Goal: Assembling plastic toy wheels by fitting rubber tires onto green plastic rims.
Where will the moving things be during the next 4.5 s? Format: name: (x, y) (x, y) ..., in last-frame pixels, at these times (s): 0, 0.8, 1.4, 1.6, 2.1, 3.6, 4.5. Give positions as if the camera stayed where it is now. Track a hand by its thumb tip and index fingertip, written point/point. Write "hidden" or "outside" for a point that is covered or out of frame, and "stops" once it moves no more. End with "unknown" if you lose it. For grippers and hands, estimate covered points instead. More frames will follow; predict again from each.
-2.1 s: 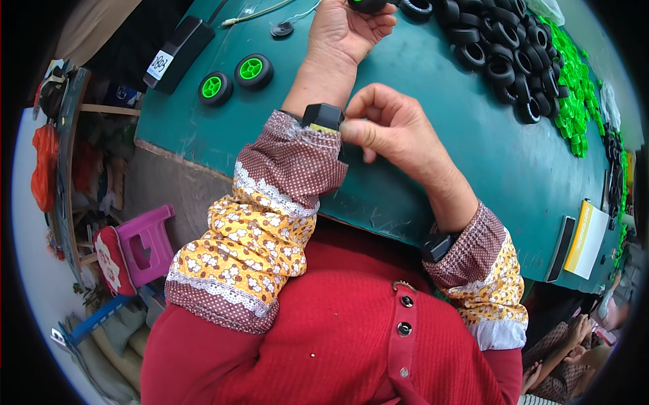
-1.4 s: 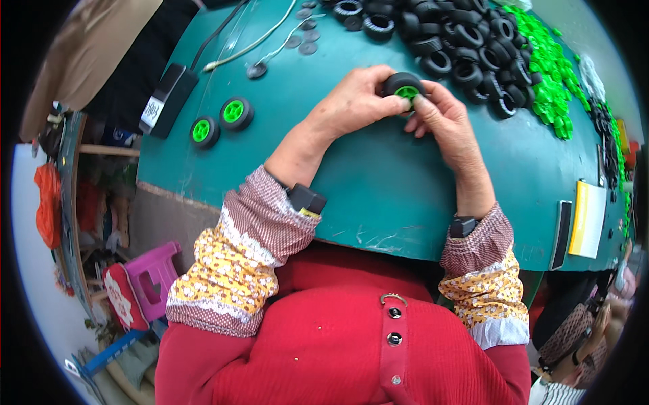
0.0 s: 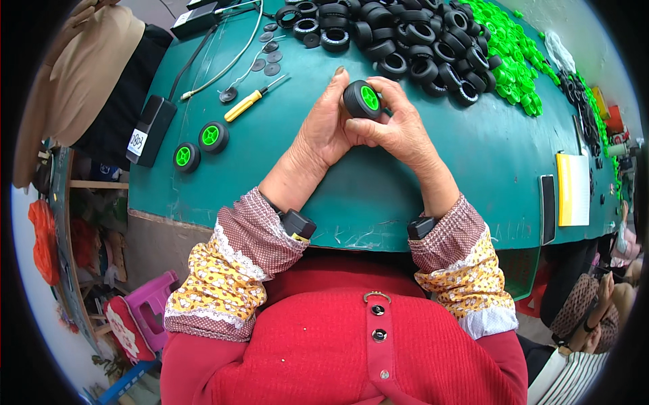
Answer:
black toy wheel with green rim: (363, 100) (366, 121) (385, 107) (375, 113) (373, 104) (383, 96) (373, 99)
left hand: (337, 69)/(375, 90) (357, 78)/(375, 91) (377, 103)/(382, 111) (373, 101)/(380, 101) (355, 88)/(364, 89) (374, 100)/(371, 85) (371, 98)/(378, 99)
right hand: (348, 128)/(366, 87) (345, 141)/(365, 99) (363, 121)/(381, 93) (361, 130)/(377, 96) (357, 129)/(377, 84) (407, 86)/(364, 104) (361, 119)/(381, 82)

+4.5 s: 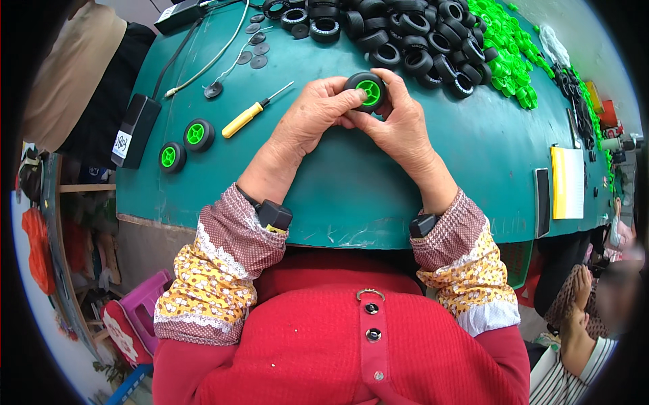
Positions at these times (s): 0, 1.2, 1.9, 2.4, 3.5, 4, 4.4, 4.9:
black toy wheel with green rim: (365, 92) (377, 100) (514, 266) hidden hidden hidden hidden hidden
yellow-handled screwdriver: (257, 108) (257, 108) (257, 108) (257, 108) (257, 108) (262, 92) (263, 83) (263, 83)
left hand: (363, 91)/(369, 92) (358, 87)/(365, 94) (330, 89)/(335, 91) (357, 92)/(361, 96) (275, 79)/(263, 67) (264, 90)/(260, 79) (274, 67)/(263, 65) (375, 82)/(381, 54)
right hand: (352, 112)/(372, 74) (358, 120)/(379, 86) (523, 263)/(528, 274) (538, 134)/(531, 129) (379, 95)/(377, 96) (373, 100)/(371, 101) (426, 70)/(423, 70) (493, 93)/(495, 88)

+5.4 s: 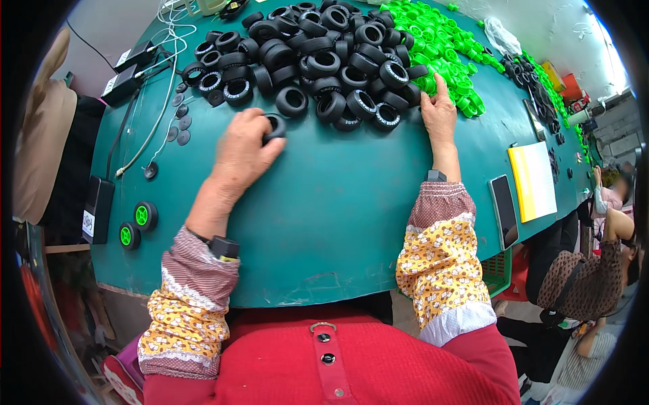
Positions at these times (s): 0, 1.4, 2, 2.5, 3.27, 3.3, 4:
black rubber tire with white lettering: (271, 128) (261, 140) (277, 149) (269, 164) (263, 149) (265, 151) (274, 155)
green plastic rim: (429, 85) (299, 153) (314, 131) (296, 148) (293, 149) (294, 150) (288, 157)
left hand: (277, 143)/(262, 136) (239, 134)/(263, 133) (252, 139)/(280, 138) (244, 132)/(265, 141) (244, 135)/(271, 127) (245, 137)/(274, 128) (289, 160)/(284, 137)
right hand: (421, 92)/(433, 75) (292, 169)/(298, 137) (328, 113)/(299, 126) (309, 129)/(283, 146) (290, 152)/(284, 138) (288, 154)/(285, 137) (320, 125)/(310, 117)

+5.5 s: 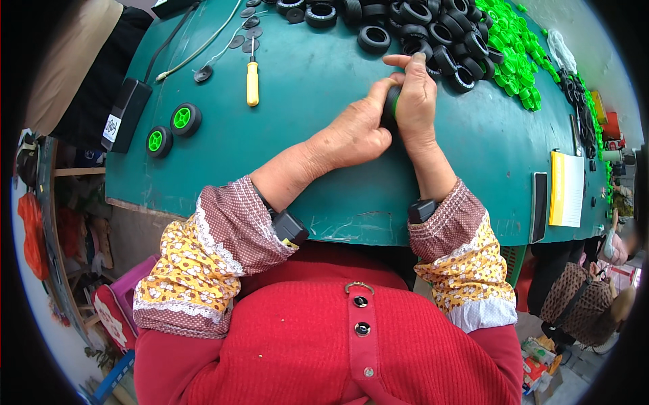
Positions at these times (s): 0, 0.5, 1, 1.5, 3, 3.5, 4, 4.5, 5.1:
black rubber tire with white lettering: (390, 106) (381, 89) (365, 87) (364, 81) (364, 65) (353, 65) (354, 64) (361, 70) (348, 67)
green plastic rim: (396, 106) (389, 90) (370, 90) (367, 86) (365, 66) (357, 65) (358, 66) (365, 72) (350, 68)
left hand: (385, 127)/(393, 84) (390, 101)/(391, 80) (373, 85)/(380, 70) (369, 79)/(369, 67) (364, 68)/(362, 61) (365, 70)/(364, 69) (375, 70)/(374, 69) (376, 79)/(378, 65) (357, 60)/(358, 64)
right hand: (419, 55)/(387, 62) (439, 53)/(400, 55) (379, 84)/(370, 74) (368, 85)/(368, 75) (374, 59)/(367, 58) (374, 50)/(354, 56) (377, 46)/(356, 52) (381, 48)/(360, 56) (371, 50)/(355, 50)

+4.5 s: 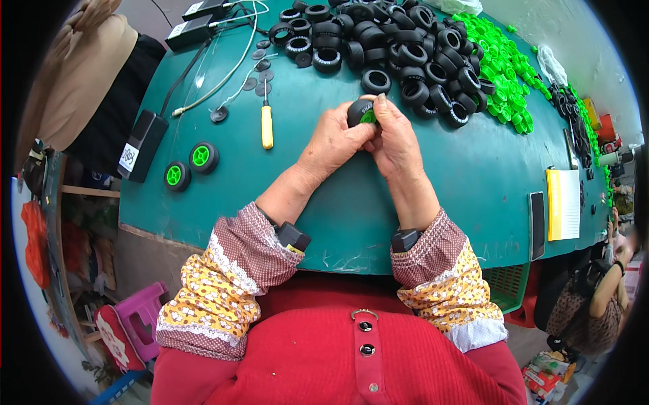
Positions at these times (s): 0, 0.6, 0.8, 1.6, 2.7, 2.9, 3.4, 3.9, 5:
black rubber tire with white lettering: (364, 115) (353, 114) (354, 114) (355, 112) (363, 115) (360, 114) (347, 99) (356, 110) (355, 108)
green plastic rim: (368, 117) (355, 114) (356, 115) (358, 114) (366, 117) (363, 116) (350, 102) (357, 112) (356, 110)
left hand: (378, 124)/(379, 109) (361, 107)/(362, 110) (372, 122)/(369, 118) (370, 120)/(368, 120) (377, 128)/(370, 96) (371, 130)/(370, 95) (354, 100)/(350, 90) (370, 115)/(364, 95) (365, 112)/(366, 104)
right hand: (382, 94)/(363, 102) (373, 98)/(358, 97) (371, 97)/(353, 99) (376, 97)/(355, 100) (384, 98)/(362, 103) (384, 95)/(362, 98) (369, 99)/(360, 98) (379, 96)/(357, 105) (374, 96)/(358, 94)

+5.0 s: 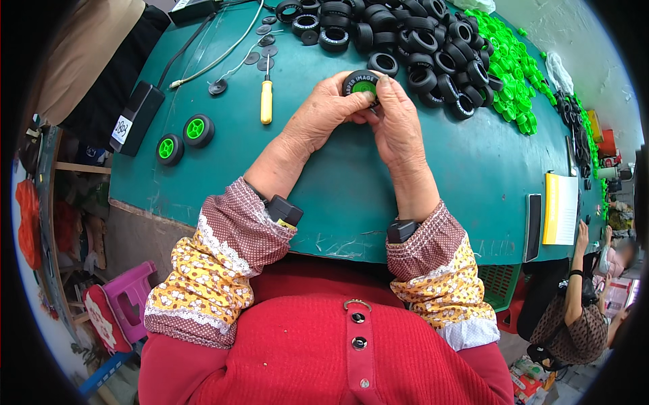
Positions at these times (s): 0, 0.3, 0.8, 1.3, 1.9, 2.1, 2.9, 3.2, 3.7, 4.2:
black rubber tire with white lettering: (362, 88) (365, 92) (366, 94) (361, 93) (369, 97) (369, 98) (367, 99) (369, 101) (356, 87) (347, 94)
green plastic rim: (363, 90) (368, 94) (370, 97) (364, 94) (372, 99) (372, 100) (371, 101) (373, 104) (355, 85) (347, 91)
left hand: (373, 93)/(374, 85) (376, 98)/(377, 90) (377, 104)/(377, 90) (377, 99)/(373, 100) (382, 105)/(379, 101) (381, 109)/(377, 103) (381, 108)/(377, 110) (384, 111)/(382, 109) (336, 63)/(362, 79) (328, 61)/(350, 75)
right hand: (383, 77)/(366, 75) (390, 80)/(369, 77) (390, 77)/(372, 76) (383, 79)/(362, 78) (390, 78)/(370, 87) (390, 79)/(370, 88) (385, 77)/(367, 88) (386, 79)/(367, 92) (342, 108)/(360, 69) (332, 118)/(351, 76)

